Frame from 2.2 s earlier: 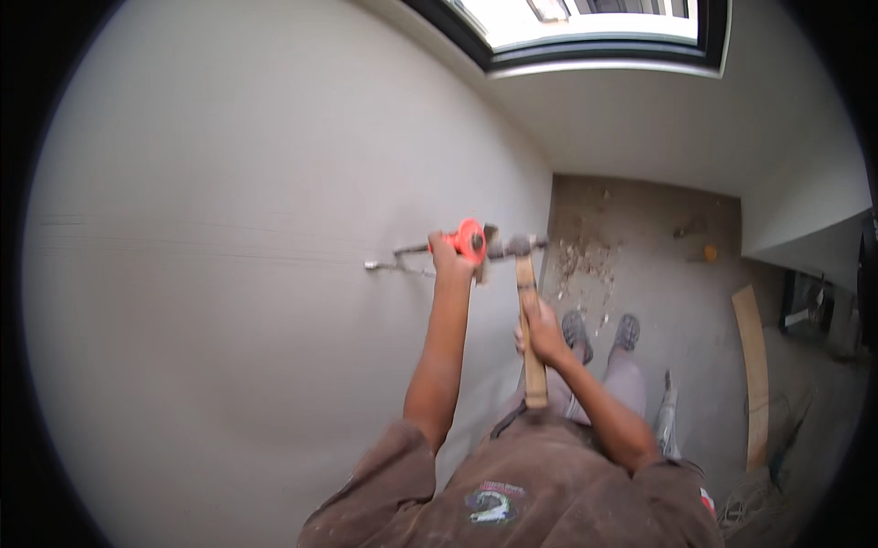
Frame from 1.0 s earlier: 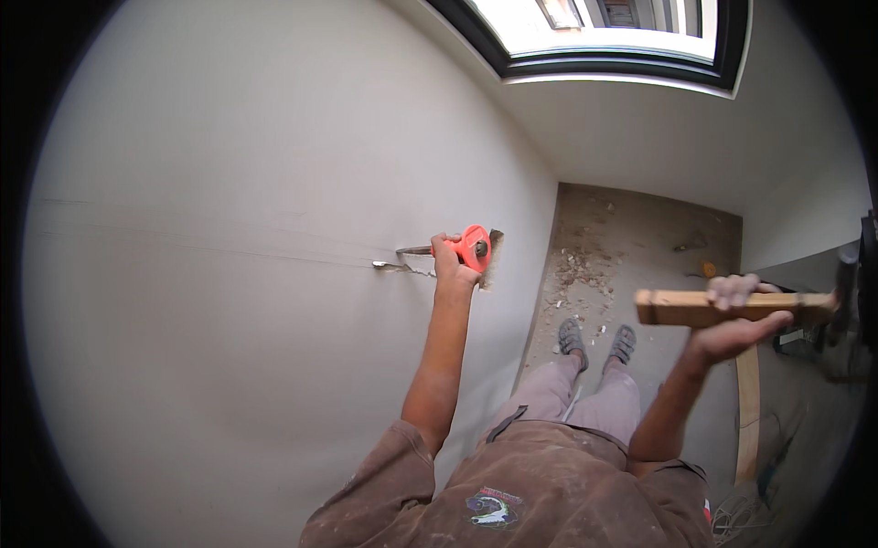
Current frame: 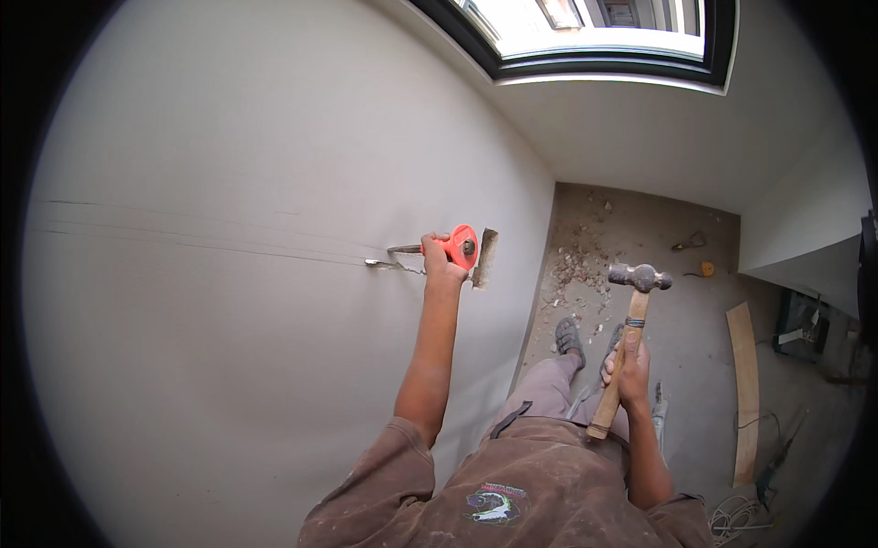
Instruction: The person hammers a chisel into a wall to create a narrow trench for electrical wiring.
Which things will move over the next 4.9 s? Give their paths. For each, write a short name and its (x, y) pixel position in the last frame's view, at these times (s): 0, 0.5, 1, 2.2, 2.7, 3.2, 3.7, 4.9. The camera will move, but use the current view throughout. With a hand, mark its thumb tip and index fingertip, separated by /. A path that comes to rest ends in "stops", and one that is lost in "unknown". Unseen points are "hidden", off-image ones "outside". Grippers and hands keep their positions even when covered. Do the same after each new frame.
steel chisel with orange hand guard: (440, 248) (442, 247) (445, 247) (442, 241) (509, 289) (544, 340) (564, 341) (462, 293)
ball-peen hammer with wooden handle: (630, 336) (745, 311) (556, 321) (571, 286) (669, 369) hidden hidden hidden
left hand: (434, 232)/(444, 238) (434, 230)/(444, 236) (439, 234)/(451, 238) (435, 227)/(444, 234) (509, 276)/(515, 281) (543, 325)/(550, 329) (575, 331)/(571, 330) (465, 283)/(476, 290)
right hand: (636, 332)/(622, 346) (761, 313)/(727, 310) (553, 325)/(546, 336) (617, 308)/(596, 295) (658, 362)/(659, 367) unknown

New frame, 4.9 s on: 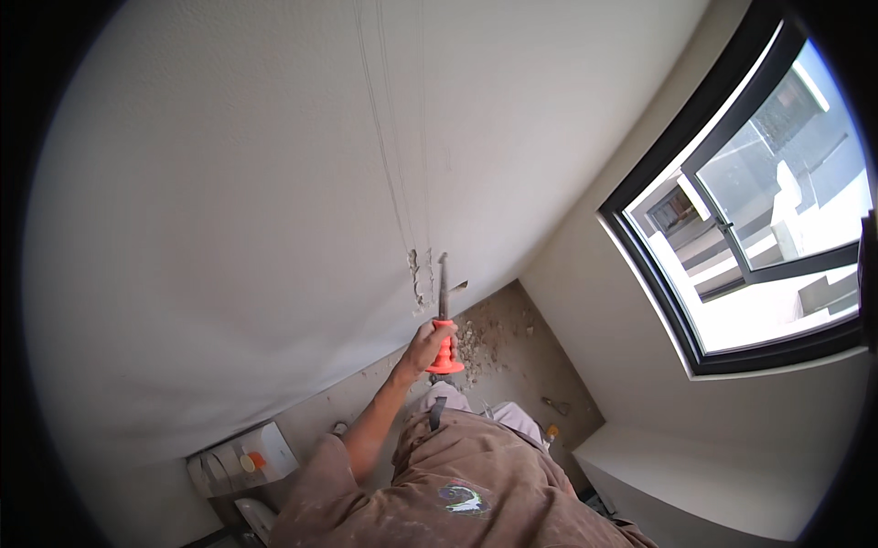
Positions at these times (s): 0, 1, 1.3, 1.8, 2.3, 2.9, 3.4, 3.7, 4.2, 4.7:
steel chisel with orange hand guard: (443, 329) (512, 418) (490, 386) (483, 296) (470, 289) stops
ball-peen hammer with wooden handle: hidden hidden hidden (606, 335) (597, 344) (618, 378) (560, 367) (577, 367) (537, 340) (534, 358)
left hand: (455, 326)/(453, 336) (520, 410)/(515, 412) (492, 376)/(498, 382) (482, 281)/(491, 290) (468, 274)/(478, 284) (465, 276)/(472, 283) (465, 277)/(473, 286) (467, 271)/(474, 282) (467, 276)/(473, 284) (459, 269)/(467, 279)

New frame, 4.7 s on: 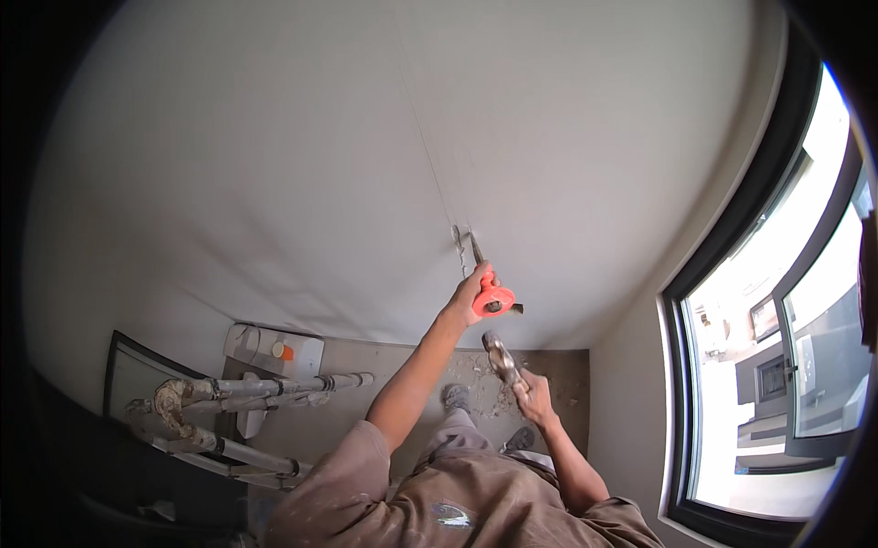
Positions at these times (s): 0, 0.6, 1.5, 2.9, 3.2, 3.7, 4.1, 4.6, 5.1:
steel chisel with orange hand guard: (484, 275) (485, 275) (479, 271) (484, 265) (490, 279) (448, 293) (436, 272) (430, 269) (426, 267)
ball-peen hammer with wooden handle: (513, 377) (540, 395) (509, 356) (516, 352) (529, 391) (503, 419) (449, 393) (404, 384) (373, 383)
left hand: (484, 260)/(488, 272) (488, 262)/(494, 277) (485, 259)/(490, 273) (485, 252)/(492, 268) (487, 266)/(492, 280) (444, 280)/(458, 293) (433, 259)/(449, 274) (429, 256)/(440, 271) (428, 254)/(439, 269)
right hand: (509, 382)/(521, 384) (532, 405)/(531, 406) (507, 370)/(521, 370) (516, 363)/(520, 373) (526, 402)/(524, 411) (500, 434)/(513, 436) (436, 404)/(457, 408) (391, 395)/(414, 393) (377, 375)/(402, 366)

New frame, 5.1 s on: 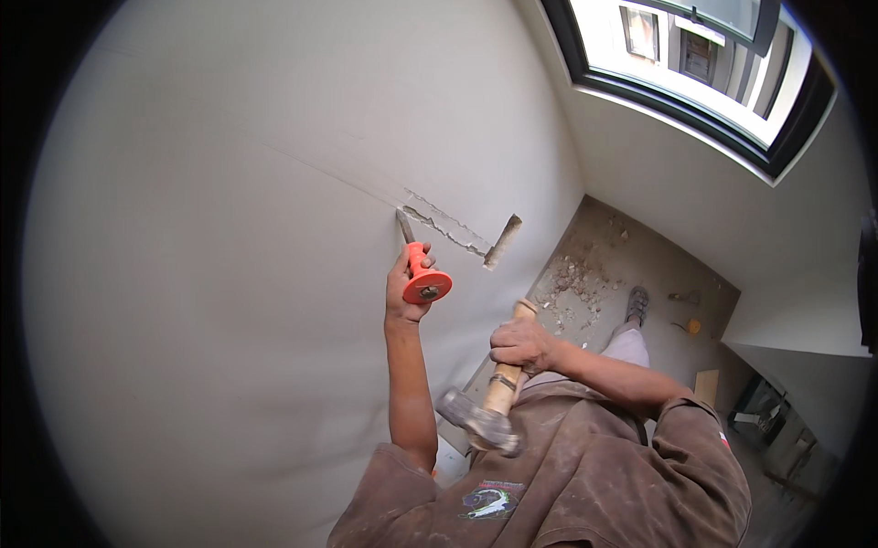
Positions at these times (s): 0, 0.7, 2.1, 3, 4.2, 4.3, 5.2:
steel chisel with orange hand guard: (416, 256) (411, 253) (405, 252) (400, 249) (401, 250) (401, 251) (393, 252)
ball-peen hammer with wooden handle: (502, 384) (512, 347) (484, 377) (483, 380) (485, 374) (499, 401) (482, 376)
left hand: (405, 246)/(427, 245) (399, 245)/(422, 244) (392, 242)/(416, 240) (386, 241)/(409, 239) (388, 241)/(410, 239) (388, 241)/(410, 239) (381, 243)/(402, 238)
right hand: (496, 374)/(502, 342) (513, 364)/(531, 345) (494, 397)/(504, 359) stops

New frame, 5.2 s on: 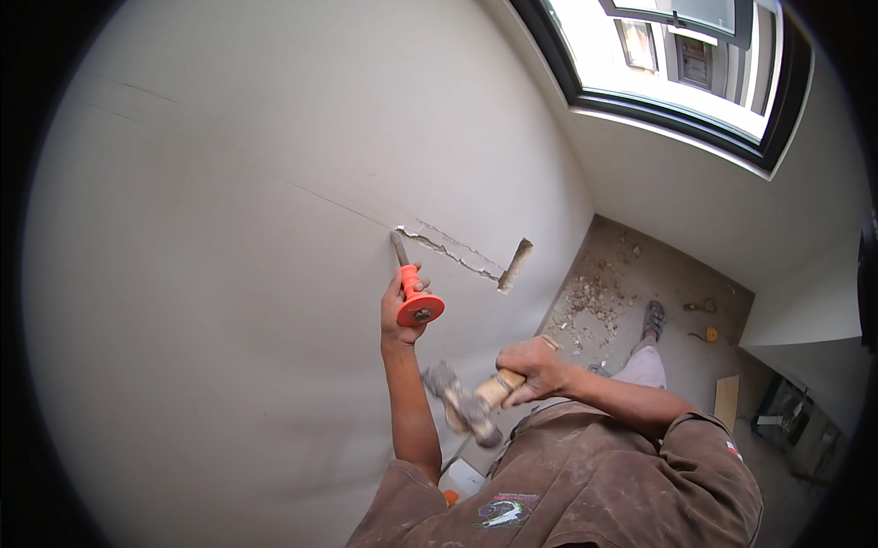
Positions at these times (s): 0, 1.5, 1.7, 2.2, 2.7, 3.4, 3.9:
ball-peen hammer with wooden handle: (494, 389) (500, 371) (497, 377) (492, 394) (471, 335) (486, 384) (481, 376)
right hand: (501, 409)/(511, 373) (504, 386)/(520, 364) (503, 395)/(515, 366) (486, 374)/(496, 340) (478, 354)/(495, 328) (495, 401)/(501, 368) (475, 378)/(484, 344)

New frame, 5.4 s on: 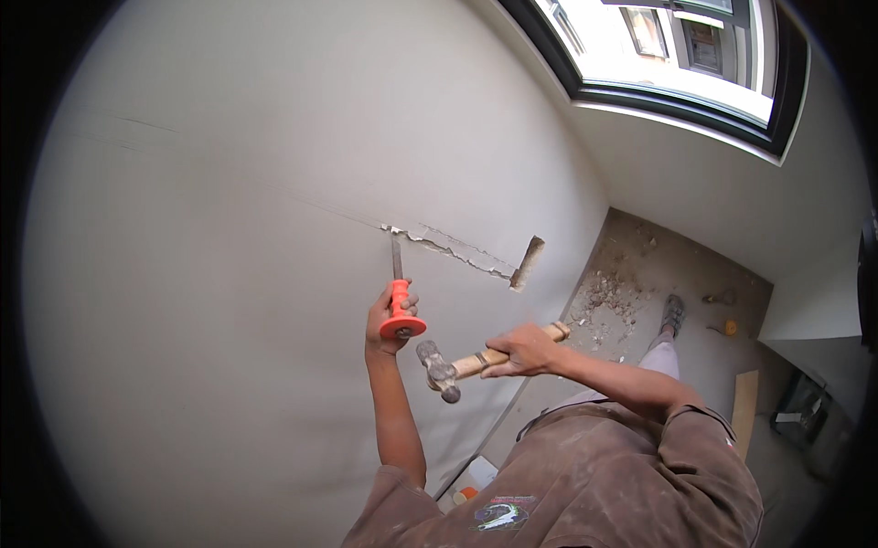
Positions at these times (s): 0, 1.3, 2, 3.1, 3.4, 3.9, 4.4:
steel chisel with orange hand guard: (399, 290) (394, 271) (386, 271) (380, 273) (380, 273) (380, 272) (431, 276)
ball-peen hammer with wooden handle: (480, 360) (463, 333) (481, 370) (478, 428) (466, 438) (472, 417) (532, 368)
left hand: (388, 280)/(407, 277) (384, 268)/(403, 263) (374, 265)/(393, 258) (365, 266)/(385, 258) (365, 267)/(384, 259) (367, 264)/(385, 255) (417, 267)/(435, 265)
right hand: (485, 371)/(505, 349) (475, 374)/(487, 346) (487, 391)/(502, 367) (487, 444)/(487, 390) (482, 460)/(473, 405) (470, 408)/(474, 370) (537, 379)/(551, 375)

